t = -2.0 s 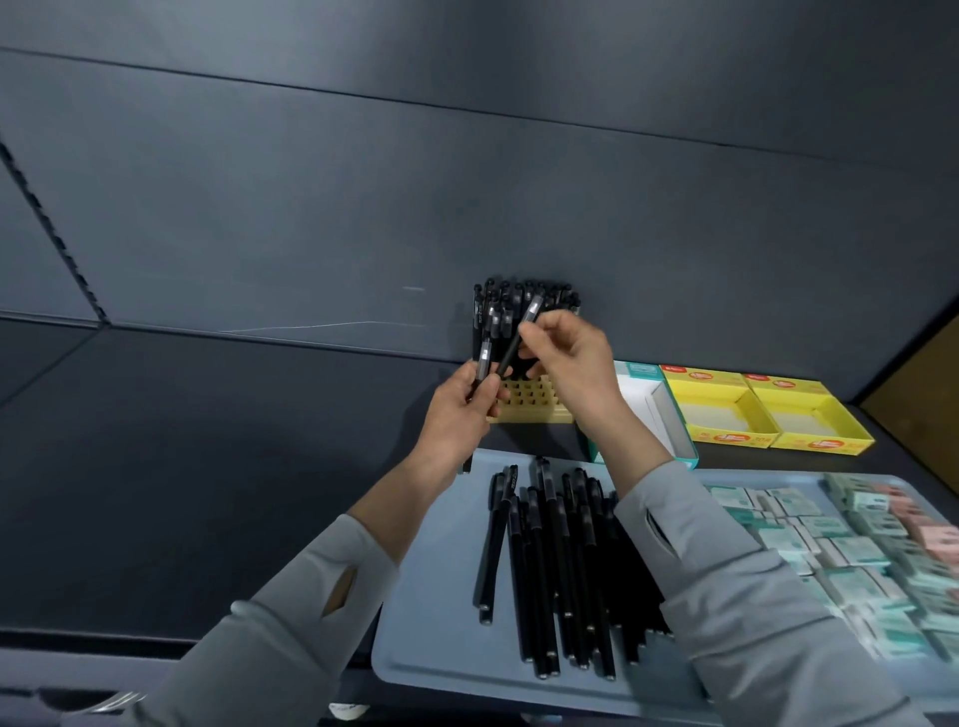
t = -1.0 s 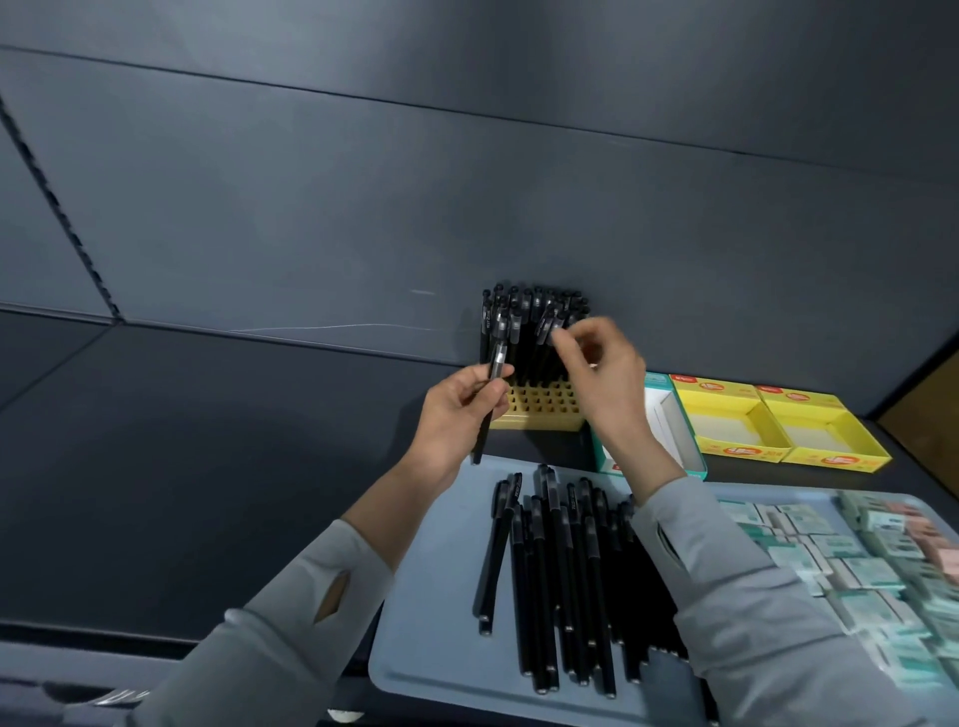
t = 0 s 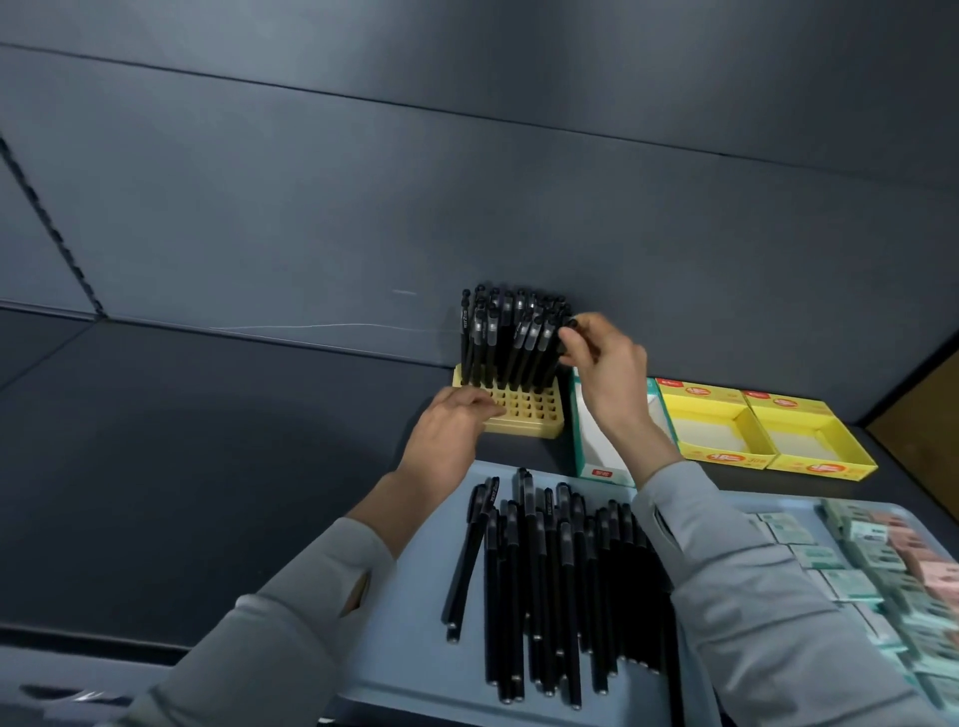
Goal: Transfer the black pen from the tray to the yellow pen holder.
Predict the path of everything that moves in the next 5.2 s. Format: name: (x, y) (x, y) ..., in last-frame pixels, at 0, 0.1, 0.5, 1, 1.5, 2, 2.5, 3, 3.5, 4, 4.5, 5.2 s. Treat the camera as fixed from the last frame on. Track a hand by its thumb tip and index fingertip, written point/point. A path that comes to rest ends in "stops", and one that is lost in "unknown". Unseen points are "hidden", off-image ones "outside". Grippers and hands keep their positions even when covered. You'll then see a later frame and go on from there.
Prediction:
bunch of black pens: (502, 577) (502, 577) (502, 577) (496, 528) (488, 500) (447, 410) (451, 437) (490, 419) (447, 397) (436, 398) (444, 408) (396, 397)
black pen: hidden hidden hidden hidden hidden (550, 473) (506, 469) (513, 363) (580, 345) (567, 355) (559, 345) (559, 345)
black pen: hidden hidden hidden hidden hidden hidden hidden hidden hidden hidden (481, 383) (470, 354)
left hand: (469, 422)/(503, 400) (473, 421)/(502, 401) (501, 454)/(481, 404) (505, 588)/(466, 508) (438, 554)/(452, 511) (479, 467)/(460, 432) (473, 482)/(451, 458) (505, 450)/(480, 433) (461, 389)/(455, 420) (468, 403)/(458, 402) (468, 405)/(471, 405) (413, 398)/(418, 391)
right hand: (567, 328)/(569, 336) (560, 327)/(562, 335) (571, 392)/(574, 392) (527, 569)/(559, 540) (512, 550)/(545, 507) (544, 447)/(548, 448) (502, 443)/(509, 452) (501, 354)/(486, 363) (575, 342)/(574, 342) (564, 361)/(575, 362) (472, 373)/(481, 393) (467, 350)/(475, 363)

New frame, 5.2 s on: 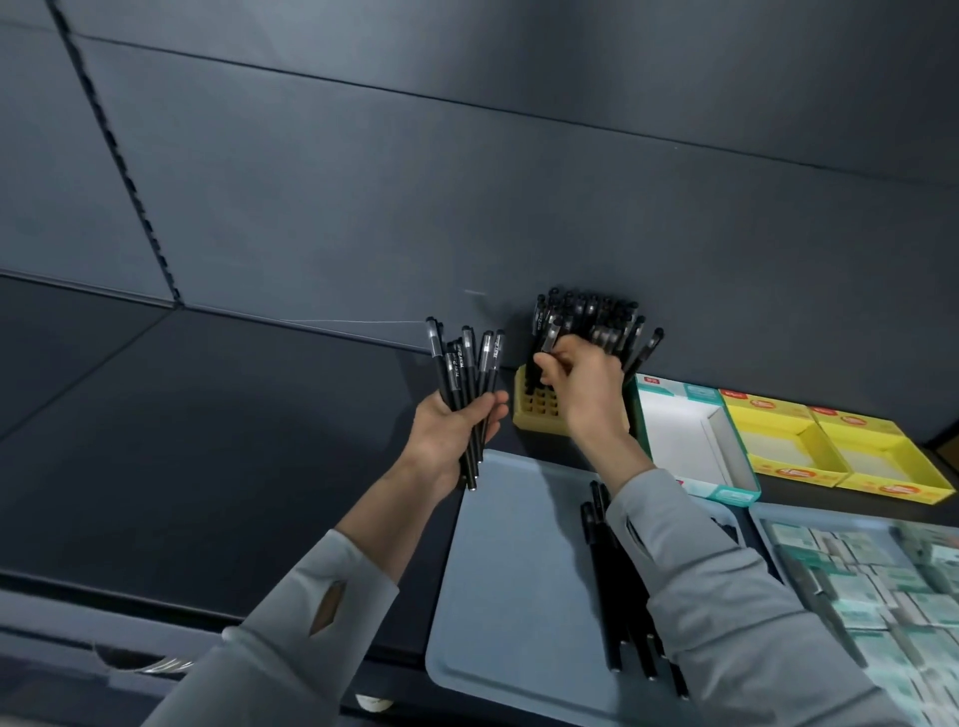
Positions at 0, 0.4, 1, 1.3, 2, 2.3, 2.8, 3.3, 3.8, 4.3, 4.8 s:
bunch of black pens: (468, 396) (495, 395) (475, 395) (489, 394) (497, 398) (487, 400) (490, 404) (490, 404) (496, 407) (489, 410) (501, 407)
black pen: hidden (524, 385) (578, 356) (564, 358) hidden hidden hidden hidden hidden hidden hidden
black pen: hidden hidden hidden hidden (550, 378) (584, 362) (572, 363) (582, 355) hidden hidden hidden
left hand: (489, 397)/(492, 390) (522, 392)/(527, 387) (494, 366)/(486, 390) (505, 386)/(507, 387) (518, 383)/(523, 389) (506, 378)/(515, 392) (512, 392)/(512, 392) (512, 394)/(512, 392) (520, 398)/(517, 395) (507, 391)/(508, 397) (520, 396)/(519, 391)
right hand: (539, 352)/(547, 366) (513, 363)/(521, 370) (586, 342)/(581, 353) (562, 345)/(569, 364) (555, 347)/(552, 359) (596, 342)/(595, 359) (583, 343)/(590, 364) (591, 335)/(589, 349) (568, 349)/(580, 374) (608, 351)/(605, 358) (588, 358)/(596, 381)

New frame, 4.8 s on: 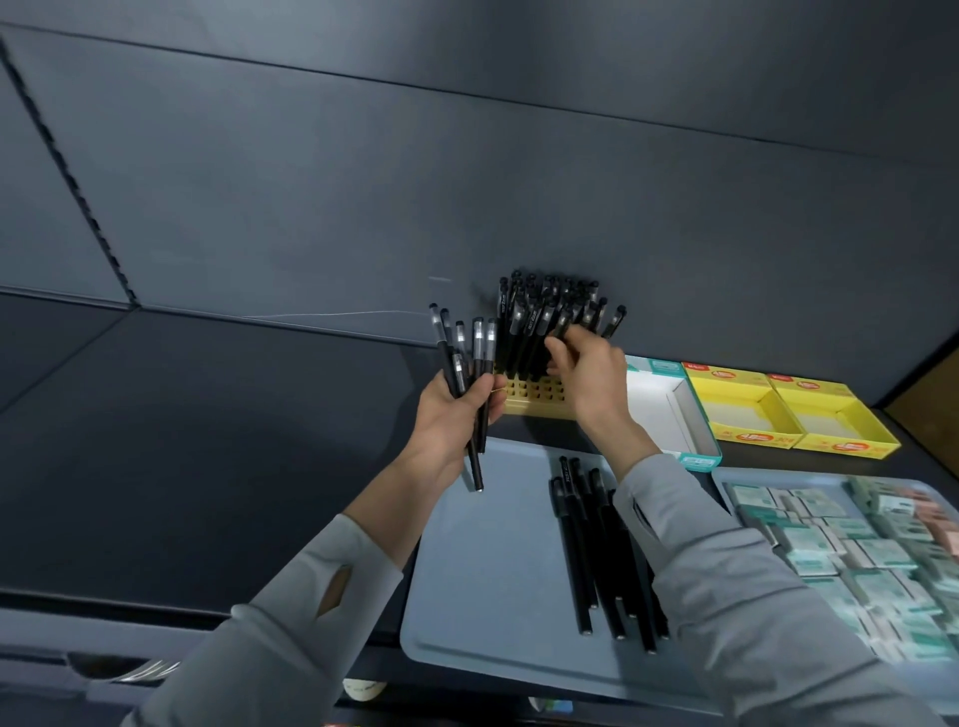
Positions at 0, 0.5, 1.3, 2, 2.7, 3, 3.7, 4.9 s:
bunch of black pens: (469, 390) (489, 391) (474, 386) (478, 390) (471, 389) (494, 381) (483, 370) (499, 368)
black pen: hidden (514, 387) (575, 340) hidden hidden hidden hidden hidden
black pen: hidden hidden hidden (560, 367) (580, 343) hidden hidden hidden
left hand: (486, 377)/(486, 374) (515, 378)/(515, 374) (489, 376)/(496, 374) (489, 379)/(507, 377) (482, 384)/(491, 374) (505, 384)/(513, 377) (487, 385)/(493, 394) (499, 379)/(517, 379)
right hand: (552, 338)/(561, 360) (512, 356)/(520, 372) (570, 332)/(573, 354) (562, 348)/(562, 357) (582, 341)/(580, 350) (554, 333)/(552, 364) (621, 327)/(620, 335) (641, 324)/(645, 333)

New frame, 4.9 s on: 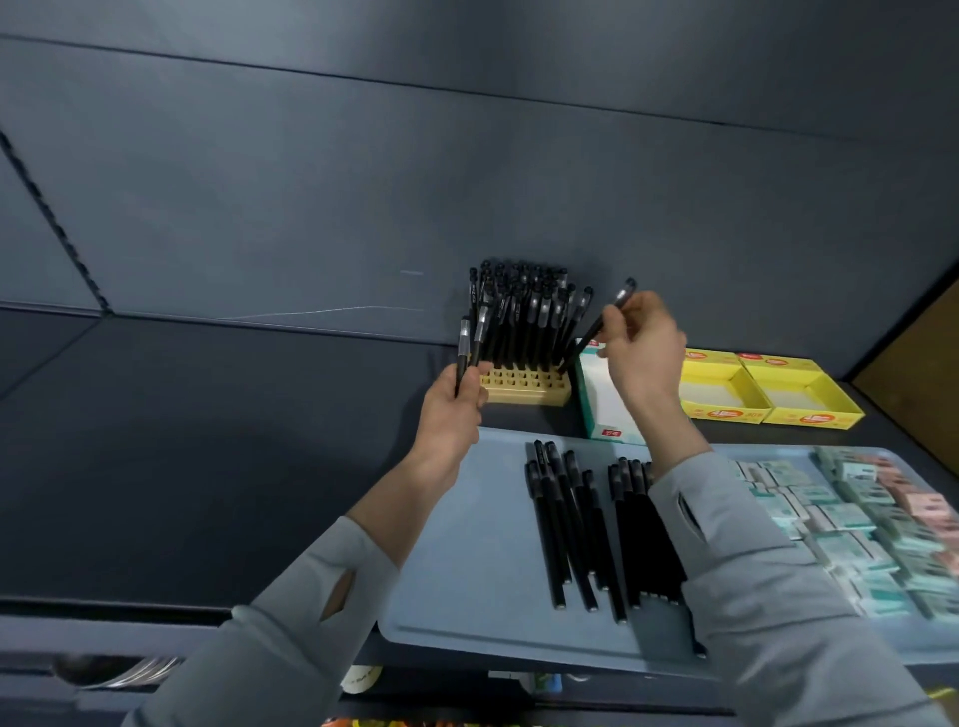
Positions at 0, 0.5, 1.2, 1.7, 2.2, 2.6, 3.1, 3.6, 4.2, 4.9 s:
bunch of black pens: (602, 532) (602, 532) (602, 532) (602, 532) (602, 532) (602, 532) (602, 532) (602, 532) (608, 513) (567, 488)
black pen: (599, 321) (576, 326) hidden hidden hidden hidden hidden hidden hidden hidden
black pen: hidden hidden (505, 344) (481, 335) hidden hidden hidden hidden hidden hidden
black pen: hidden hidden (433, 362) (404, 357) (465, 354) (519, 339) (503, 333) (513, 330) hidden hidden
black pen: hidden hidden hidden hidden hidden hidden hidden hidden (672, 586) (646, 564)
left hand: (471, 368)/(489, 367) (466, 370)/(479, 378) (440, 377)/(458, 371) (405, 382)/(426, 367) (461, 378)/(480, 370) (448, 402)/(462, 378) (454, 411)/(465, 376) (456, 416)/(461, 377) (647, 546)/(558, 454) (606, 528)/(533, 446)
right hand: (607, 308)/(612, 317) (579, 321)/(586, 327) (519, 319)/(520, 328) (486, 319)/(492, 331) (463, 333)/(466, 338) (543, 304)/(544, 309) (514, 312)/(516, 315) (510, 336)/(514, 322) (647, 495)/(651, 481) (634, 510)/(618, 473)

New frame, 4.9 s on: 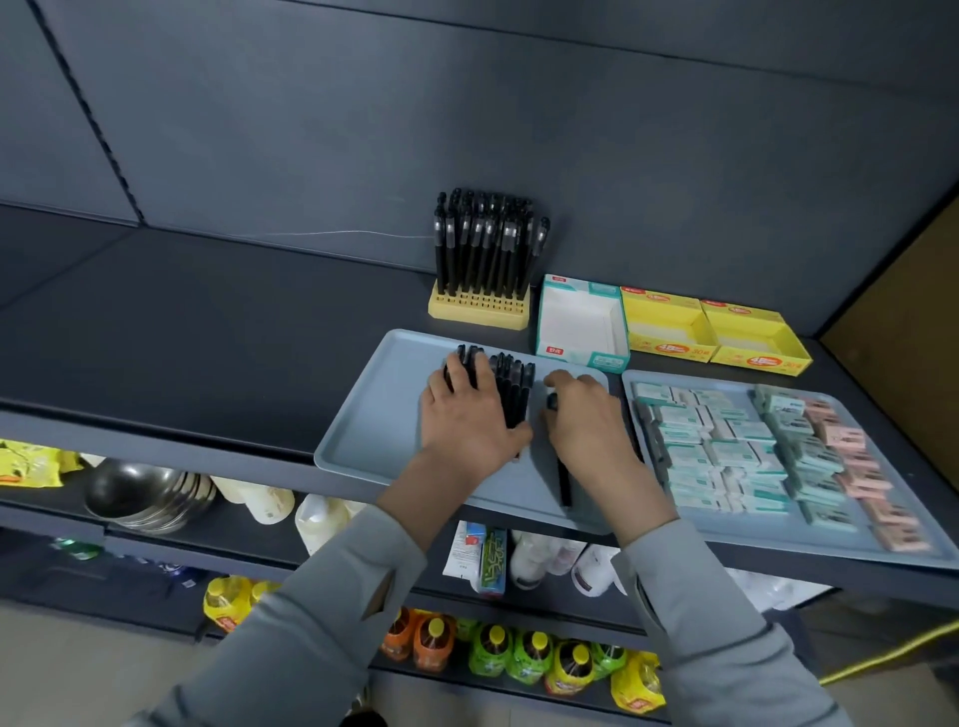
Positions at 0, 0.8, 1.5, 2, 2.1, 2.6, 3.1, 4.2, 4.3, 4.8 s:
bunch of black pens: (499, 385) (477, 257) (413, 304) (394, 291) (394, 292) (421, 297) (411, 295) (415, 308) (416, 306) (424, 302)
black pen: (562, 457) (548, 358) (504, 273) (468, 251) (468, 255) hidden hidden hidden hidden hidden
black pen: hidden hidden hidden hidden hidden (448, 277) (496, 252) hidden hidden hidden
left hand: (528, 420)/(475, 348) (476, 303)/(467, 255) (432, 298)/(425, 300) (409, 276)/(418, 285) (409, 276)/(420, 284) (433, 278)/(447, 289) (419, 276)/(423, 281) (429, 294)/(420, 293) (431, 295)/(423, 287) (443, 286)/(443, 279)
right hand: (557, 410)/(550, 381) (540, 324)/(542, 320) (518, 248)/(521, 262) (472, 235)/(478, 253) (472, 236)/(475, 252) (442, 254)/(449, 279) (494, 235)/(504, 237) (508, 229)/(517, 252) (501, 233)/(509, 254) (498, 247)/(502, 262)

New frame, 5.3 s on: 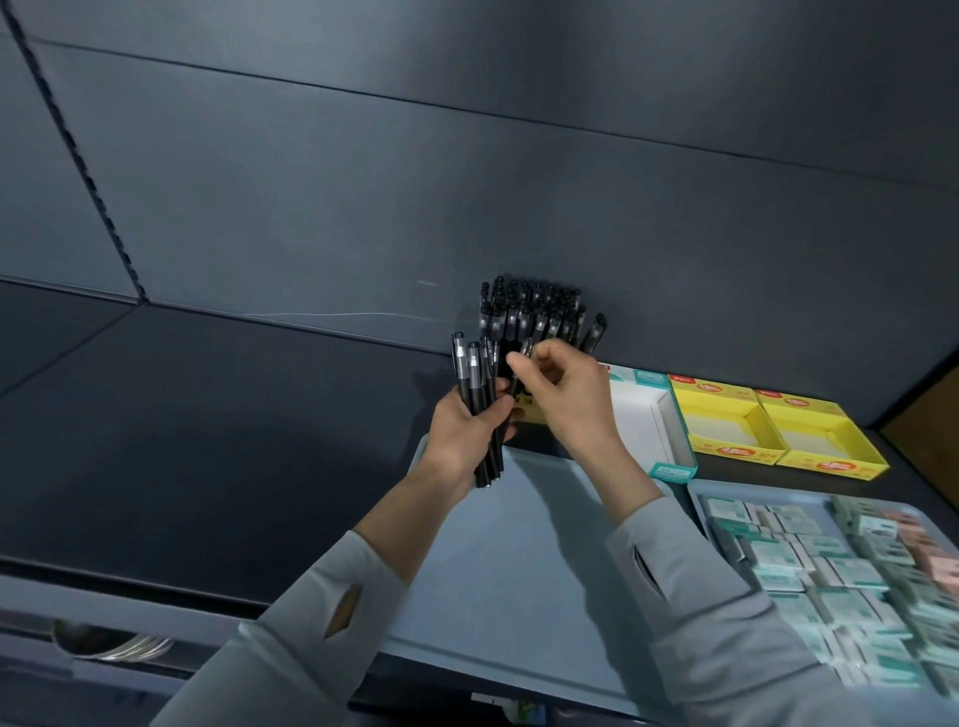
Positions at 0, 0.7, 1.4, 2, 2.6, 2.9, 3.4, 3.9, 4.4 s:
bunch of black pens: (479, 408) (464, 408) (480, 412) (458, 414) (479, 413) (470, 419) (452, 418) (452, 409) (406, 405)
black pen: (514, 390) (561, 354) hidden hidden hidden hidden hidden hidden hidden
black pen: hidden hidden (521, 399) (577, 357) hidden hidden hidden hidden hidden
black pen: hidden hidden hidden hidden (511, 396) (549, 393) (585, 355) hidden hidden
black pen: hidden hidden hidden hidden hidden hidden hidden (480, 392) (502, 361)
left hand: (508, 397)/(505, 387) (487, 394)/(485, 389) (506, 396)/(509, 391) (479, 398)/(480, 392) (511, 399)/(510, 390) (499, 400)/(493, 391) (469, 398)/(470, 396) (473, 391)/(480, 384) (424, 381)/(434, 370)
right hand: (514, 354)/(527, 376) (562, 335)/(569, 357) (536, 363)/(538, 372) (588, 327)/(588, 330) (519, 358)/(525, 371) (562, 353)/(567, 367) (601, 325)/(607, 326) (548, 332)/(553, 342) (512, 326)/(517, 336)

